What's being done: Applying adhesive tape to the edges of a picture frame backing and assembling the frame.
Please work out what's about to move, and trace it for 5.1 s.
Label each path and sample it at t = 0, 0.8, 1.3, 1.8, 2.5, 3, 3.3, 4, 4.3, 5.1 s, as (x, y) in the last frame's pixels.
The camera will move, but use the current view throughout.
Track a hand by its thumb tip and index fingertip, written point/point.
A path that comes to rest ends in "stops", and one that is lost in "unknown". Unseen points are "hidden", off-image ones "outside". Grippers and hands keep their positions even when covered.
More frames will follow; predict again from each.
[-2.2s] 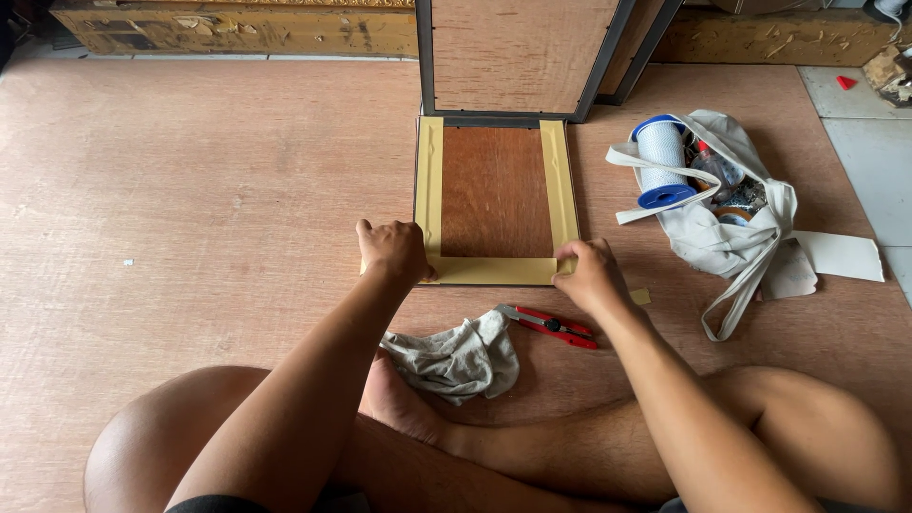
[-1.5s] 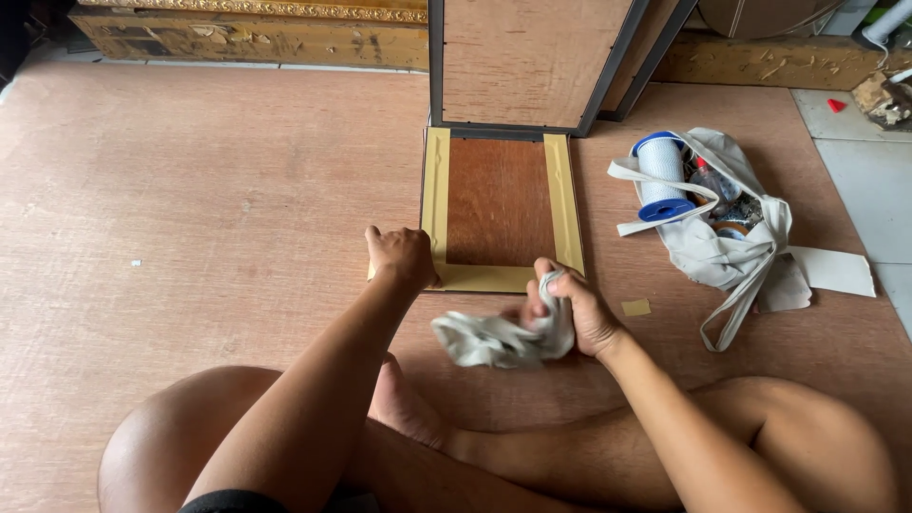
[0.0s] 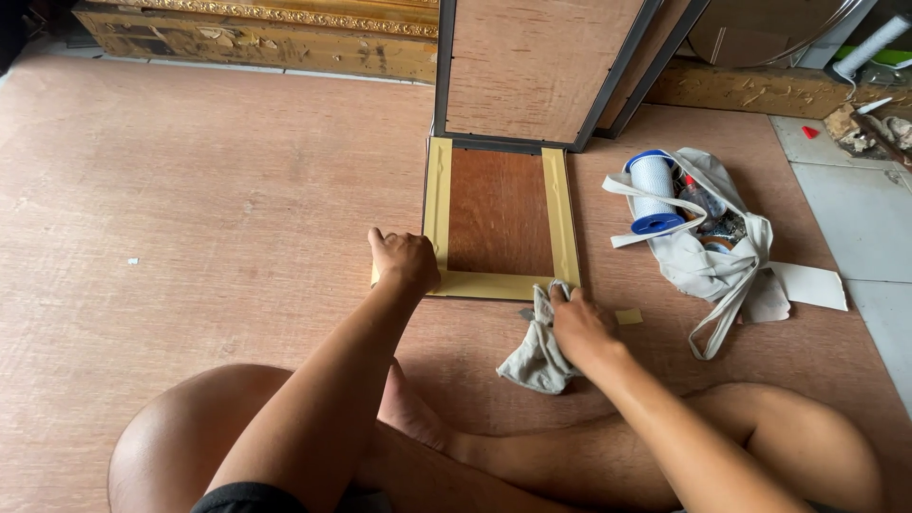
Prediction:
grey cloth rag: (539, 351) (524, 329) (542, 350) (550, 333) (528, 324) (539, 354) (541, 356) (530, 341) (530, 326) (543, 356)
right hand: (566, 316)/(553, 296) (459, 299)/(448, 286) (561, 315)/(546, 294) (491, 319)/(478, 294) (456, 288)/(456, 281) (555, 303)/(549, 279) (558, 320)/(552, 292) (452, 316)/(448, 294) (464, 299)/(450, 283) (561, 305)/(548, 284)

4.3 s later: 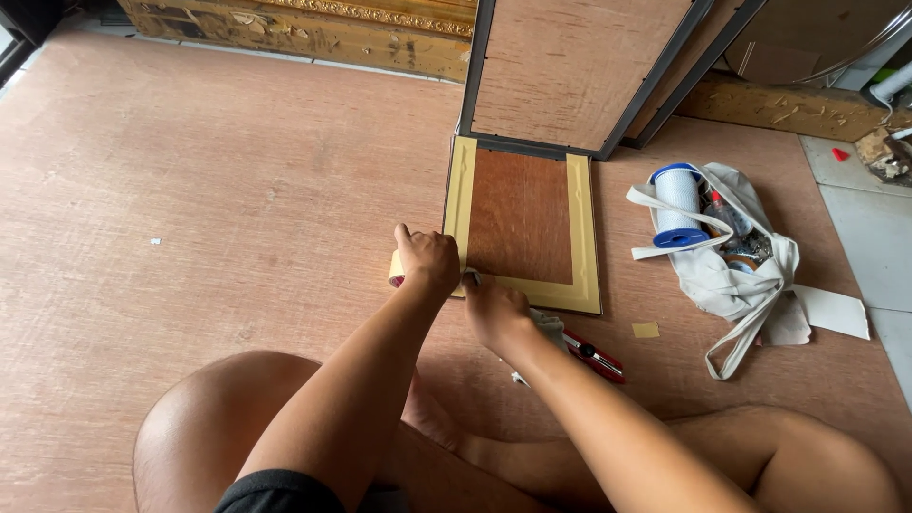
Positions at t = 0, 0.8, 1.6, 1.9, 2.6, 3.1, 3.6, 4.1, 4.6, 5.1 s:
grey cloth rag: (546, 332) (562, 364) (536, 383) (504, 387) (474, 395) stops
red utility knife: (593, 356) (593, 356) (593, 356) (574, 336) (533, 291) (469, 309) stops
right hand: (481, 301)/(467, 284) (579, 313)/(567, 291) (471, 346)/(460, 335) (550, 340)/(549, 324) (509, 298)/(517, 293) (452, 310)/(472, 318) stops

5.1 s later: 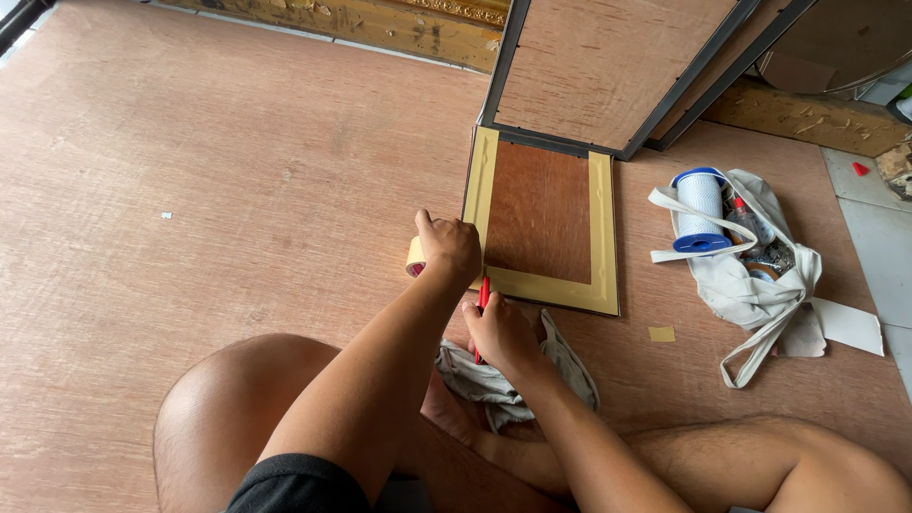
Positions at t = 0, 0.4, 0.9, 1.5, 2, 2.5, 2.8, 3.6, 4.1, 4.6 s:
roll of tan adhesive tape: (416, 256) (416, 256) (416, 256) (416, 256) (415, 257) (417, 257) (434, 286) (480, 364) (477, 353) (477, 353)
red utility knife: (483, 305) (483, 304) (483, 304) (484, 314) (481, 324) (512, 319) (579, 287) (561, 357) (574, 366) (574, 366)
left hand: (463, 247)/(458, 247) (464, 247)/(459, 247) (463, 247)/(458, 246) (463, 243)/(457, 245) (462, 243)/(456, 244) (466, 250)/(457, 247) (485, 262)/(463, 240) (526, 353)/(496, 310) (494, 221)/(452, 210) (491, 209)/(455, 221)
right hand: (463, 305)/(482, 314) (465, 304)/(481, 315) (471, 309)/(479, 323) (469, 319)/(482, 331) (468, 329)/(482, 343) (494, 320)/(499, 338) (566, 286)/(564, 290) (582, 382)/(570, 352) (609, 252)/(616, 249) (619, 236)/(627, 241)

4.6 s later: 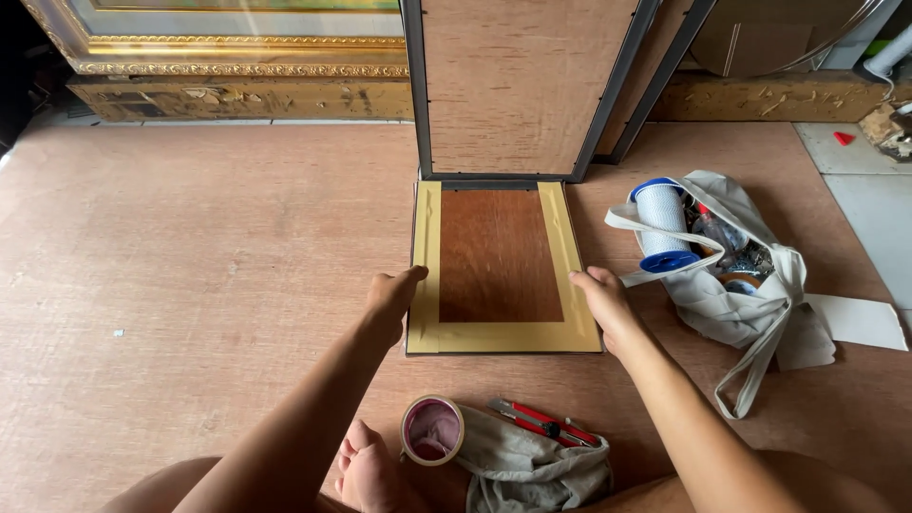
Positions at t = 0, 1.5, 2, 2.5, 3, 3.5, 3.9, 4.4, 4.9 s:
small picture frame with dark plywood backing: (499, 262) (511, 205) (495, 283) (502, 278) (507, 245) (509, 153) (511, 170) (498, 265) (498, 265)
left hand: (429, 272)/(401, 285) (414, 245)/(410, 277) (433, 295)/(412, 307) (437, 297)/(414, 302) (413, 248)/(419, 253) (370, 112)/(393, 137) (368, 136)/(398, 159) (418, 299)/(406, 311) (443, 428)/(431, 404)
right hand: (572, 273)/(588, 272) (625, 241)/(617, 251) (567, 307)/(583, 316) (568, 292)/(595, 301) (628, 250)/(611, 265) (652, 123)/(631, 136) (650, 152)/(626, 154) (598, 317)/(610, 306) (573, 333)/(579, 313)

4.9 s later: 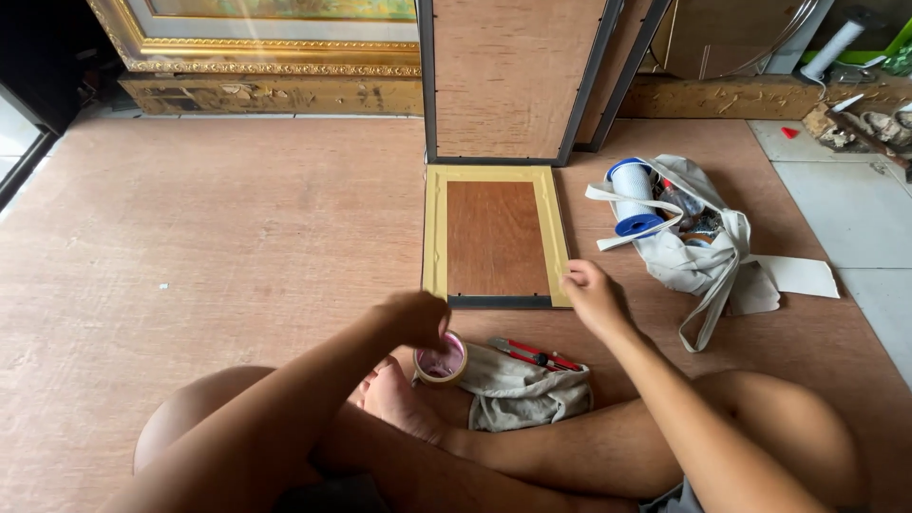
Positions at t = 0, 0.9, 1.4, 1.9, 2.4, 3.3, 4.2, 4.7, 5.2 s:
roll of tan adhesive tape: (440, 358) (487, 282) (485, 275) (435, 269) (393, 292) (411, 301) (414, 303) hidden hidden
left hand: (451, 355)/(439, 339) (488, 307)/(489, 302) (484, 298)/(482, 295) (478, 281)/(458, 267) (434, 291)/(404, 278) (438, 300)/(415, 280) stops
right hand: (560, 280)/(566, 266) (489, 297)/(499, 265) (496, 292)/(506, 273) (522, 267)/(527, 269) (543, 283)/(550, 272) (547, 290)/(549, 289) (546, 303)/(550, 294) (552, 307)/(553, 294) (538, 317)/(547, 299)

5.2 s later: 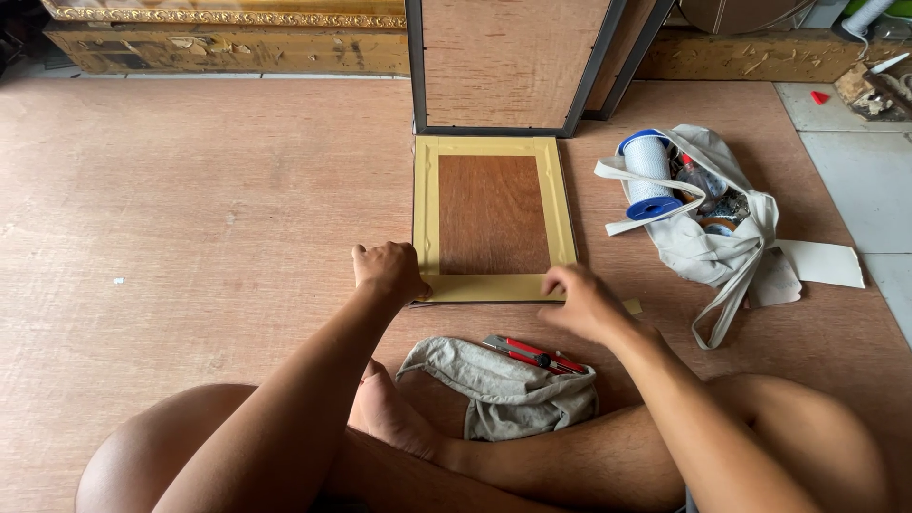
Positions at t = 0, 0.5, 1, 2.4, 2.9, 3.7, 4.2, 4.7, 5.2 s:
grey cloth rag: (509, 389) (514, 385) (541, 339) (576, 363) (547, 366) (511, 361) (511, 361) (540, 339) (573, 372)
left hand: (428, 294)/(404, 267) (427, 294)/(405, 267) (425, 292)/(405, 267) (418, 290)/(404, 270) (424, 294)/(404, 267) (406, 273)/(404, 269) (403, 271)/(404, 270) (408, 275)/(403, 271) (418, 279)/(404, 268)
right hand: (540, 316)/(550, 294) (517, 358)/(528, 360) (528, 274)/(522, 266) (560, 316)/(549, 297) (515, 318)/(498, 297) (467, 314)/(464, 307) (468, 309)/(459, 298) (483, 314)/(478, 307) (548, 313)/(538, 294)

